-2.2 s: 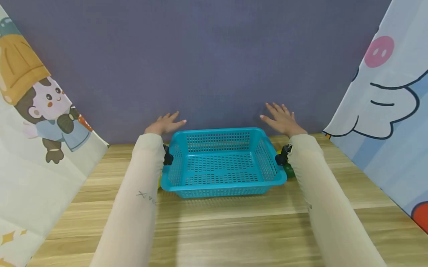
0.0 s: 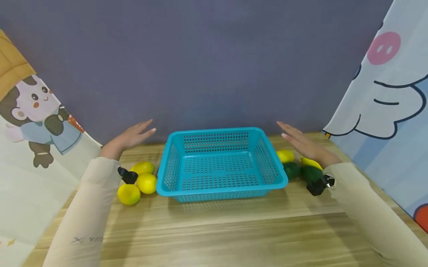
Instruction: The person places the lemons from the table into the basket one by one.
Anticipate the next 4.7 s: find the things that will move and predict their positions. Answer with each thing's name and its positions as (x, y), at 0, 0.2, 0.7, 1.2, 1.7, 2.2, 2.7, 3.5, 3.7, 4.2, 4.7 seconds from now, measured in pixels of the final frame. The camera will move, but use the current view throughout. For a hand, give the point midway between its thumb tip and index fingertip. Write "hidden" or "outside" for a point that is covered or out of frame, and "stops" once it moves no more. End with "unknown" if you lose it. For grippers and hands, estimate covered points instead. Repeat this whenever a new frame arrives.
right hand: (283, 129) (282, 134) (282, 143) (282, 154) (283, 160) (282, 162) stops

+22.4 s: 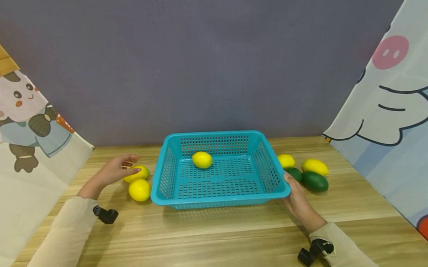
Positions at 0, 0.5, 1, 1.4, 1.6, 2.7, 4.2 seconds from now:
yellow lemon: (136, 174) (137, 174) (137, 174) (137, 174) (137, 174) (137, 172) (135, 157)
left hand: (139, 165) (140, 167) (142, 169) (143, 169) (144, 169) (143, 168) (141, 152)

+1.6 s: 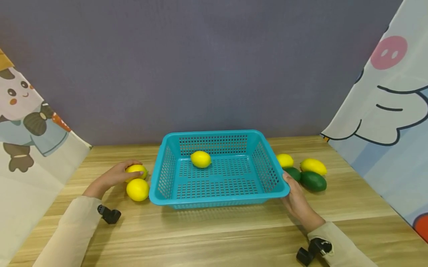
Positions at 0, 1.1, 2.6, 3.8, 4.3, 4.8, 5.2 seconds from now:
yellow lemon: (135, 174) (135, 172) (133, 156) (153, 144) (166, 139) (180, 137) (192, 137)
left hand: (142, 169) (141, 167) (139, 151) (160, 140) (174, 136) (188, 134) (201, 133)

